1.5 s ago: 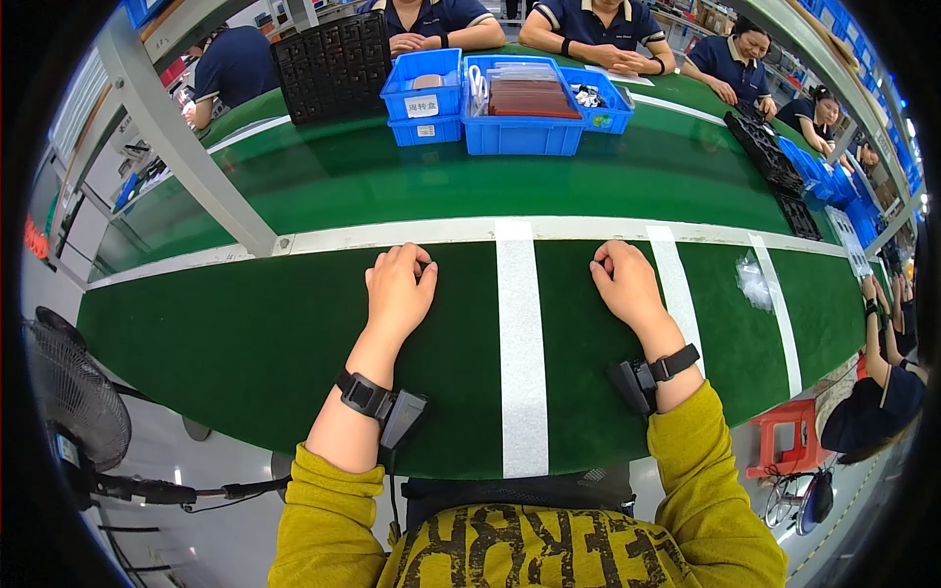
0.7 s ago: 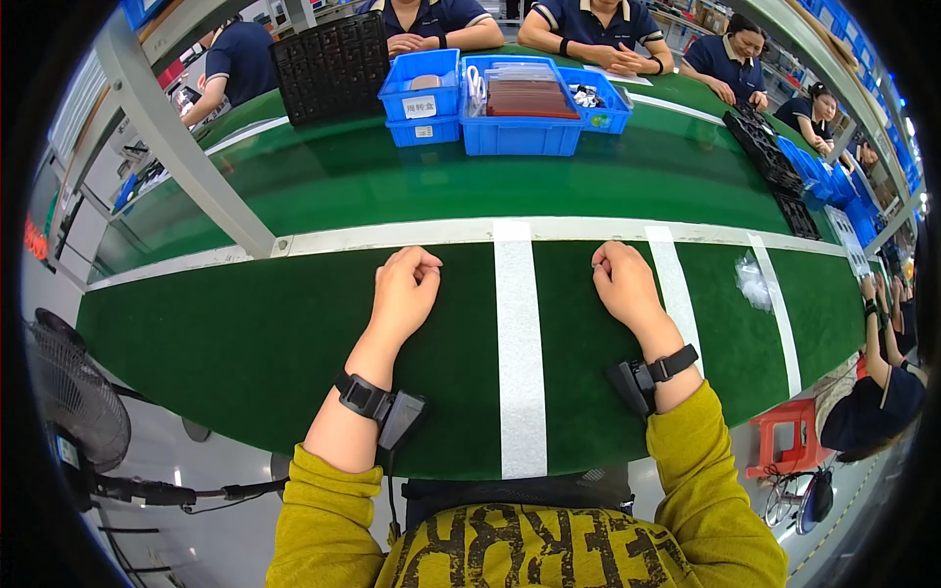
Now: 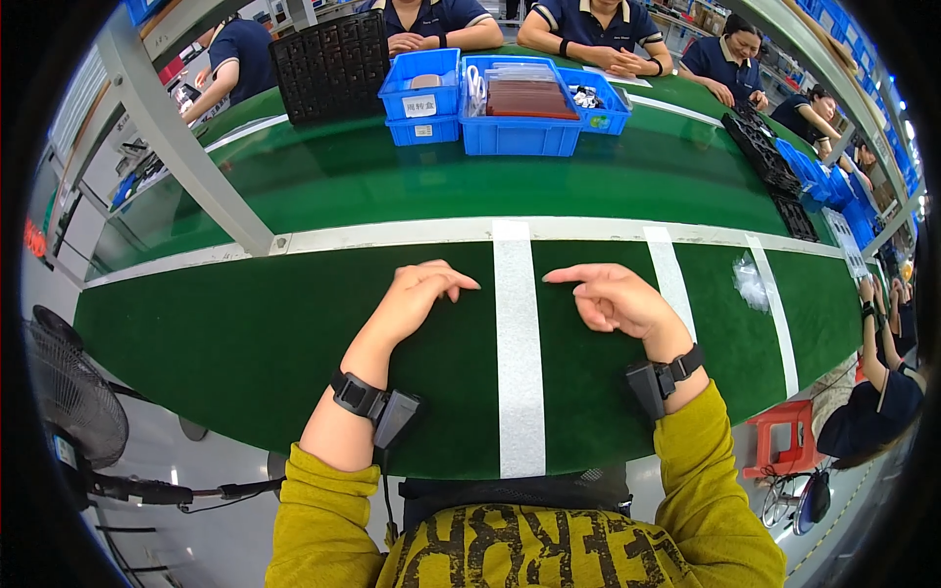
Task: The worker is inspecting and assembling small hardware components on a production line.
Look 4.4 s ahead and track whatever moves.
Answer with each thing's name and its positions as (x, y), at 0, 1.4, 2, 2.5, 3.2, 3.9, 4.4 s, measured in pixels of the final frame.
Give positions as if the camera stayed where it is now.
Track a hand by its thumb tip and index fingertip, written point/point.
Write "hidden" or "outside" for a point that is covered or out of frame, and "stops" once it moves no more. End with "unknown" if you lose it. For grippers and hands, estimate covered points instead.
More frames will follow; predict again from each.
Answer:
left hand: (447, 273)/(469, 281) (464, 336)/(494, 308) (483, 359)/(514, 320) (482, 350)/(512, 318) (485, 346)/(516, 318) (493, 343)/(524, 318) (491, 342)/(519, 322)
right hand: (583, 292)/(555, 280) (576, 324)/(538, 301) (565, 343)/(521, 322) (569, 336)/(526, 321) stops

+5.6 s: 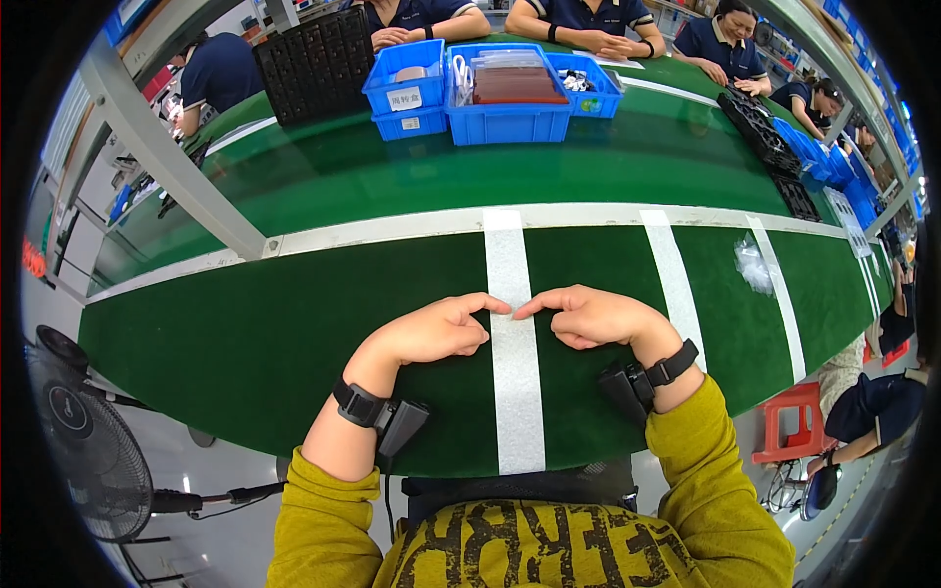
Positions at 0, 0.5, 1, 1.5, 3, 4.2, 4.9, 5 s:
left hand: (483, 340)/(509, 316) (481, 341)/(508, 322) (481, 336)/(503, 306) (481, 337)/(507, 321) (501, 364)/(518, 363) (487, 293)/(530, 298) (482, 292)/(525, 311) (482, 291)/(521, 311)

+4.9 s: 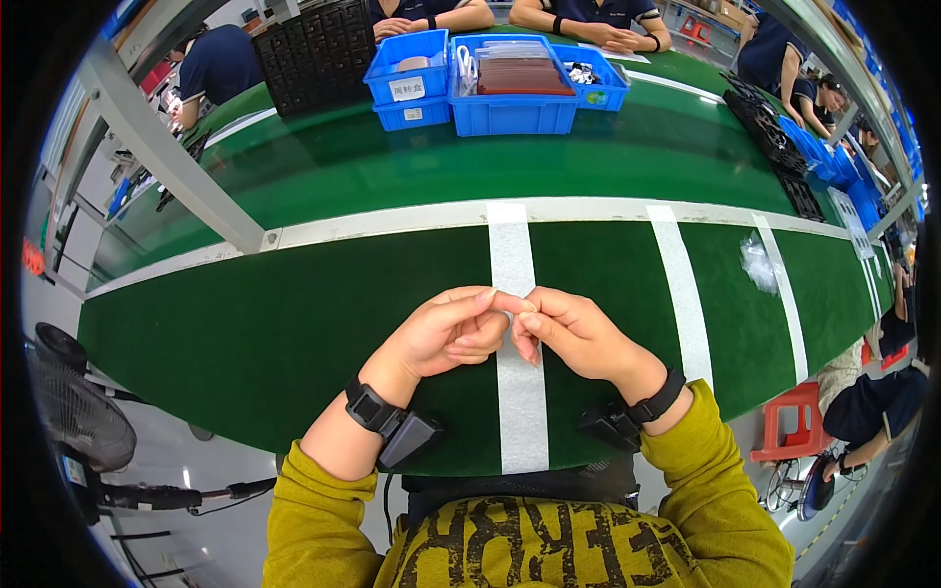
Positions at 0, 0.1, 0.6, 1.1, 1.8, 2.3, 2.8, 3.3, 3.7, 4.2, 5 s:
left hand: (485, 287)/(529, 308) (485, 286)/(525, 307) (491, 286)/(534, 293) (489, 283)/(533, 281) (515, 312)/(539, 289) (492, 287)/(508, 287) (495, 286)/(512, 297) (502, 285)/(516, 302) (505, 284)/(514, 303) (499, 285)/(506, 306) (495, 277)/(511, 296)
right hand: (525, 316)/(526, 337) (521, 319)/(522, 337) (536, 296)/(521, 319) (542, 290)/(528, 307) (546, 292)/(537, 309) (516, 304)/(511, 316) (513, 300)/(507, 314) (514, 298)/(509, 315) (515, 295)/(509, 315) (514, 302)/(505, 316) (516, 303)/(508, 312)

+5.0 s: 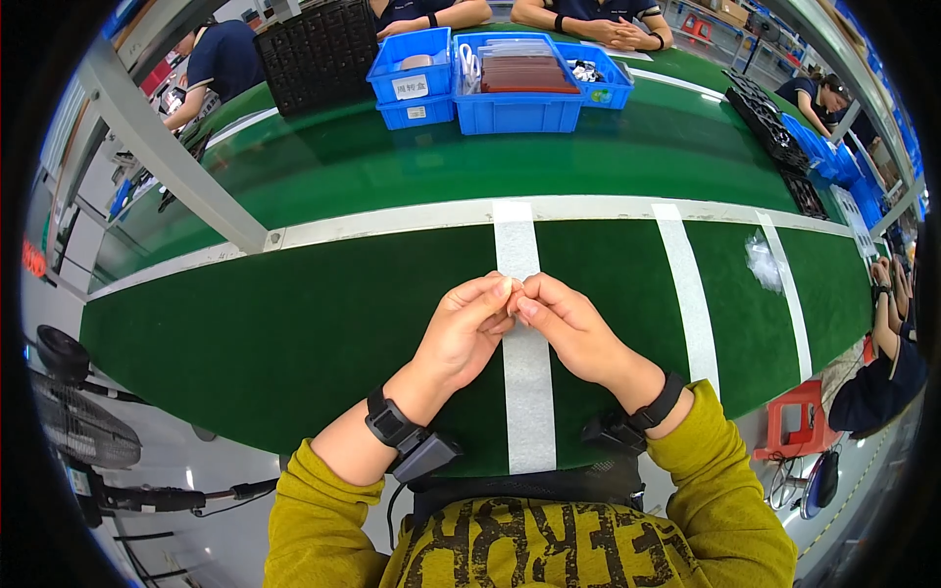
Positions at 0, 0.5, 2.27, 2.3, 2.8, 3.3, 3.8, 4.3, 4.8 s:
left hand: (501, 277)/(517, 295) (490, 268)/(511, 286) (488, 261)/(489, 276) (487, 261)/(488, 276) (482, 259)/(499, 275) (490, 270)/(516, 284) (504, 283)/(528, 301) (503, 281)/(529, 298) (496, 275)/(517, 302)
right hand: (522, 302)/(514, 311) (533, 298)/(534, 314) (584, 290)/(558, 306) (580, 259)/(545, 281) (565, 265)/(549, 267) (525, 303)/(520, 312) (527, 291)/(525, 308) (526, 293)/(522, 309) (523, 296)/(511, 310)

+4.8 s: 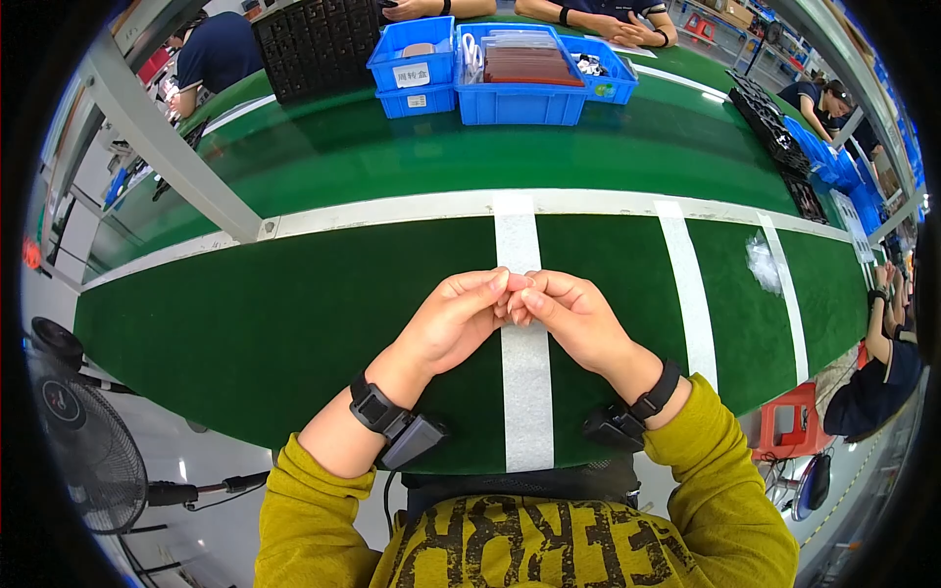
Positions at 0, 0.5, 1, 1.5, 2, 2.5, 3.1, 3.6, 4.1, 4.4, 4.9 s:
left hand: (498, 270)/(520, 299) (512, 280)/(526, 310) (505, 275)/(521, 278) (517, 296)/(530, 280) (525, 302)/(538, 282) (499, 264)/(515, 270) (489, 260)/(490, 281) (460, 280)/(439, 324) (448, 257)/(445, 298) (425, 227)/(432, 210) (415, 227)/(377, 197)
right hand: (526, 292)/(513, 307) (526, 295)/(515, 307) (531, 283)/(522, 283) (538, 277)/(534, 277) (545, 283)/(548, 285) (538, 287)/(542, 286) (516, 320)/(528, 326) (527, 356)/(547, 355) (594, 264)/(603, 275) (626, 227)/(641, 251) (601, 242)/(628, 175)

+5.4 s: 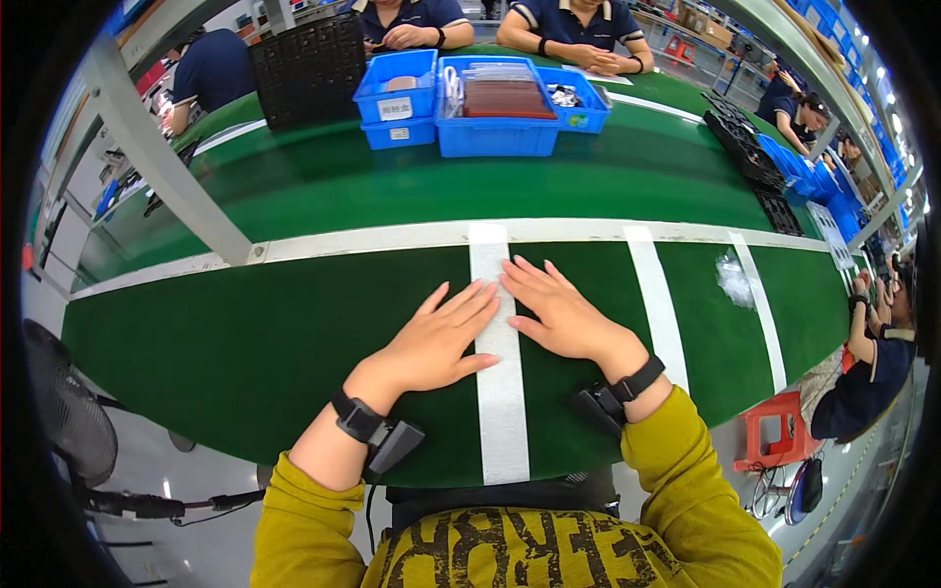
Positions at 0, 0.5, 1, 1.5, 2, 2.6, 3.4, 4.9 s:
black plastic component tray: hidden hidden hidden hidden hidden (711, 83) (711, 83) (591, 228)
left hand: (491, 356)/(498, 302) (487, 348)/(498, 301) (485, 345)/(498, 302) (484, 344)/(497, 303) (478, 332)/(487, 291) (476, 328)/(483, 287) (478, 328)/(488, 295) (474, 322)/(482, 290)

